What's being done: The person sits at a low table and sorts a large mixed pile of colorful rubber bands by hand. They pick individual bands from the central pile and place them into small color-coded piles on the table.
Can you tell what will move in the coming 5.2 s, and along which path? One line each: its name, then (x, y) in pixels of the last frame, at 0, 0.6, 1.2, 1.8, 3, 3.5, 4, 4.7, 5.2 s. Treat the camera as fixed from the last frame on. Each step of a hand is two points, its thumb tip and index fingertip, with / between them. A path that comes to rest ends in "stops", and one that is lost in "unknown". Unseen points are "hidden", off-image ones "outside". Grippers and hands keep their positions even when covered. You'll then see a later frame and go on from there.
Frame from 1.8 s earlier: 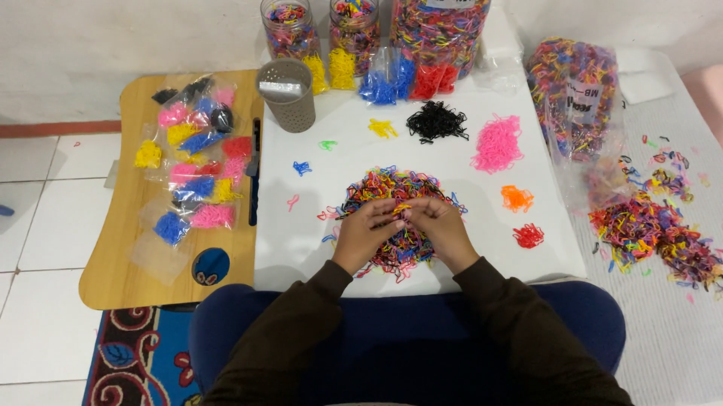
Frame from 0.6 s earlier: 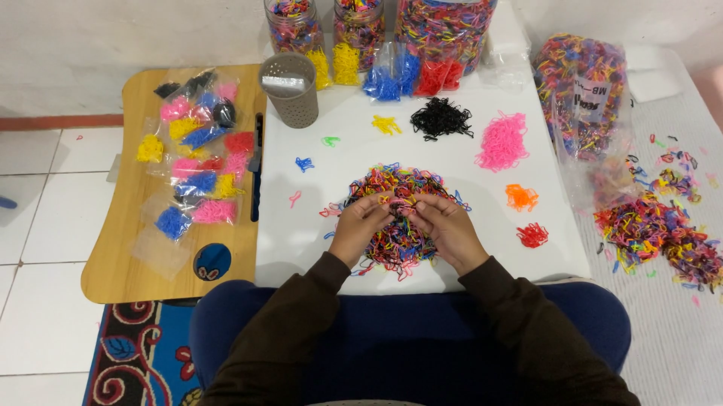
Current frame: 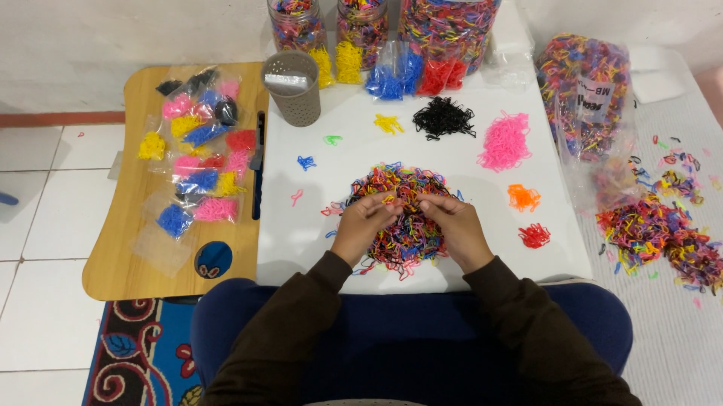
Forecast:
left hand: (393, 206)/(396, 192) (401, 212)/(401, 198) (376, 196)/(381, 187) (396, 222)/(400, 206) (399, 211)/(398, 206) (400, 205)/(398, 205) (405, 210)/(406, 204) (404, 211)/(406, 203) (403, 209)/(409, 194)
right hand: (420, 203)/(419, 194) (410, 212)/(413, 204) (429, 204)/(433, 200) (413, 216)/(407, 203) (415, 215)/(412, 206) (409, 212)/(408, 206) (407, 214)/(410, 207) (409, 213)/(413, 207) (417, 206)/(418, 201)

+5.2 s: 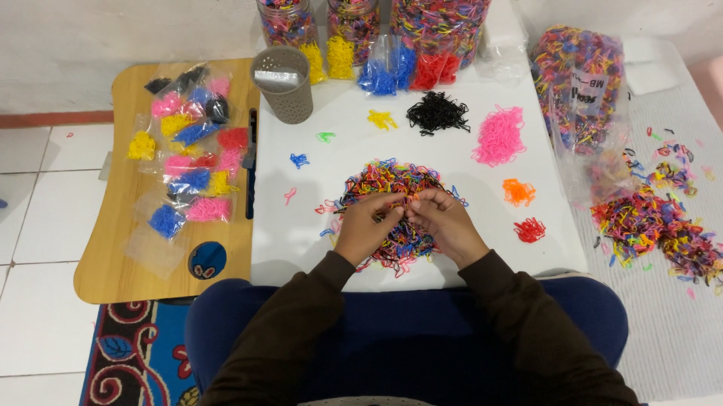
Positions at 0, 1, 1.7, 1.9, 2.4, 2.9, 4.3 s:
orange rubber band: (409, 201) (474, 179) (530, 183) (506, 194) (498, 200) stops
left hand: (399, 206)/(404, 190) (391, 208)/(393, 203) (388, 207)/(392, 198) (388, 207)/(393, 198) (380, 216)/(383, 202) (388, 225)/(393, 210) (387, 202)/(387, 198)
right hand: (413, 203)/(414, 197) (477, 182)/(475, 174) (533, 185)/(531, 176) (511, 195)/(506, 189) (437, 208)/(431, 199) (431, 211)/(425, 206) (410, 213)/(400, 200)

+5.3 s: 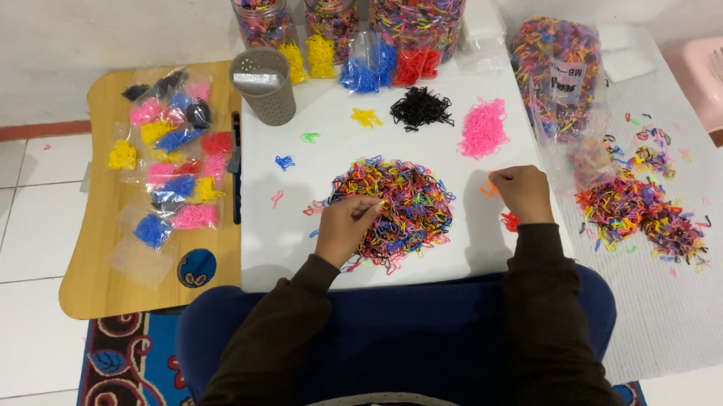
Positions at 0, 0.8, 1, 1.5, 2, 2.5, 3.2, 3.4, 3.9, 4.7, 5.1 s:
pale yellow-green rubber band: (382, 203) (377, 199) (377, 199) (372, 198) (367, 195) (386, 203) (381, 207) (378, 206) (350, 180) (304, 167) (287, 196)
left hand: (378, 206)/(379, 201) (373, 202)/(375, 196) (374, 203)/(377, 196) (373, 203)/(372, 188) (369, 198)/(365, 187) (386, 208)/(382, 191) (387, 209)/(384, 196) (384, 207)/(381, 196) (351, 183)/(348, 177) (304, 170)/(306, 164) (276, 214)/(279, 209)
right hand: (496, 179)/(494, 179) (495, 146)/(447, 159) (482, 153)/(434, 165) (423, 197)/(417, 188) (436, 232)/(440, 231) (397, 214)/(393, 209) (384, 216)/(384, 208) (385, 213)/(384, 211) (401, 208)/(400, 204) (409, 217)/(406, 213) (404, 215)/(402, 212)

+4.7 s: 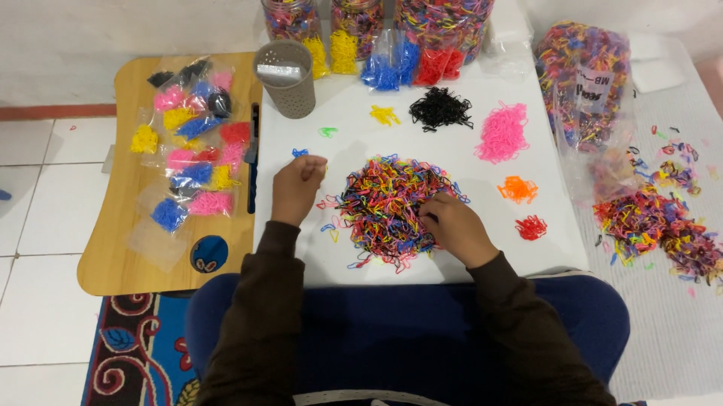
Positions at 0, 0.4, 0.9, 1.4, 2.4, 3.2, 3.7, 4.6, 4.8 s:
pale yellow-green rubber band: (323, 165) (301, 195) (280, 223) (278, 222) (274, 227) stops
left hand: (322, 167)/(324, 162) (291, 209)/(294, 204) (270, 212)/(282, 205) (290, 223)/(282, 207) (366, 207)/(371, 186) (386, 208)/(388, 207) (284, 199)/(284, 200) (334, 200)/(338, 199) (382, 216)/(383, 196)
right hand: (425, 220)/(421, 217) (419, 219)/(417, 215) (420, 208)/(419, 205) (436, 200)/(437, 196) (396, 224)/(391, 210) (410, 216)/(405, 212) (416, 210)/(407, 203) (409, 215)/(400, 209) (415, 222)/(403, 216)

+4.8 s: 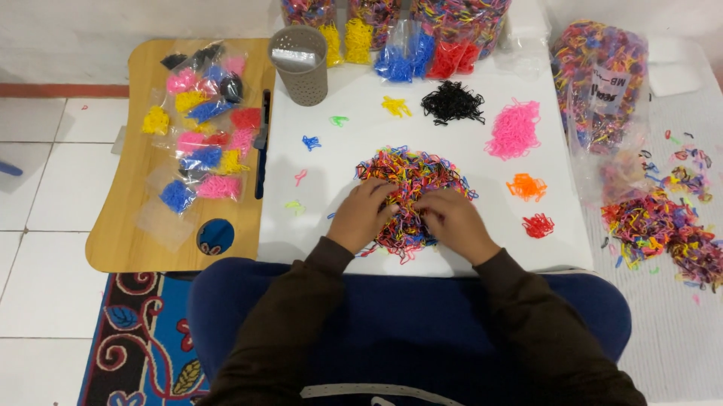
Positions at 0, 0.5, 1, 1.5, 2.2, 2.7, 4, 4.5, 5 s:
green rubber band: hidden (456, 189) (441, 184) (415, 201) (415, 199) (419, 201) (418, 208) (380, 178) (341, 124)
left hand: (396, 206)/(398, 186) (398, 207)/(402, 189) (407, 210)/(412, 196) (409, 204)/(410, 197) (410, 203)/(407, 194) (415, 204)/(414, 188) (414, 209)/(418, 200) (378, 169)/(379, 170) (334, 125)/(335, 124)
right hand: (429, 213)/(418, 207) (460, 197)/(460, 190) (440, 191)/(439, 192) (421, 212)/(421, 207) (418, 211)/(421, 205) (423, 205)/(426, 200) (419, 213)/(419, 198) (424, 206)/(423, 199) (430, 202)/(425, 199)

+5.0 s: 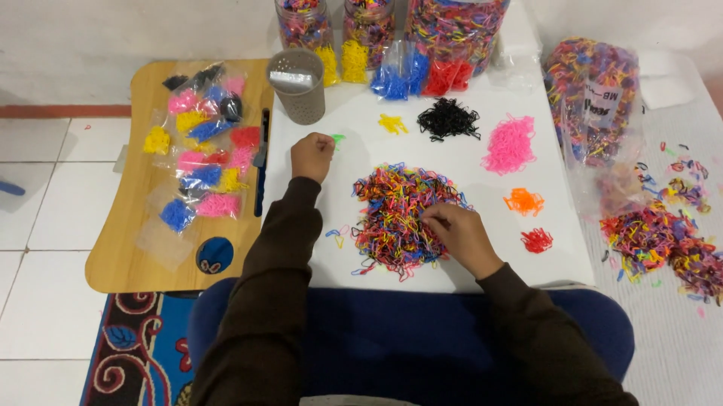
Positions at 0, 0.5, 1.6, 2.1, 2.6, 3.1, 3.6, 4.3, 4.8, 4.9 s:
yellow rubber band: hidden hidden hidden (412, 219) (411, 220) (415, 218) (415, 215) (438, 183) (419, 127) (408, 129)
left hand: (330, 143)/(330, 142) (330, 141)/(332, 129) (418, 235)/(413, 210) (405, 220)/(405, 212) (408, 224)/(405, 216) (404, 220)/(407, 209) (405, 221)/(405, 211) (387, 206)/(387, 199) (381, 205)/(382, 198) (382, 203)/(381, 196)
right hand: (424, 220)/(419, 216) (434, 210)/(432, 205) (417, 218)/(417, 211) (422, 217)/(420, 211) (416, 220)/(415, 215) (426, 213)/(427, 205) (425, 216)/(422, 210) (437, 186)/(438, 182) (423, 130)/(420, 124) (424, 135)/(421, 129)

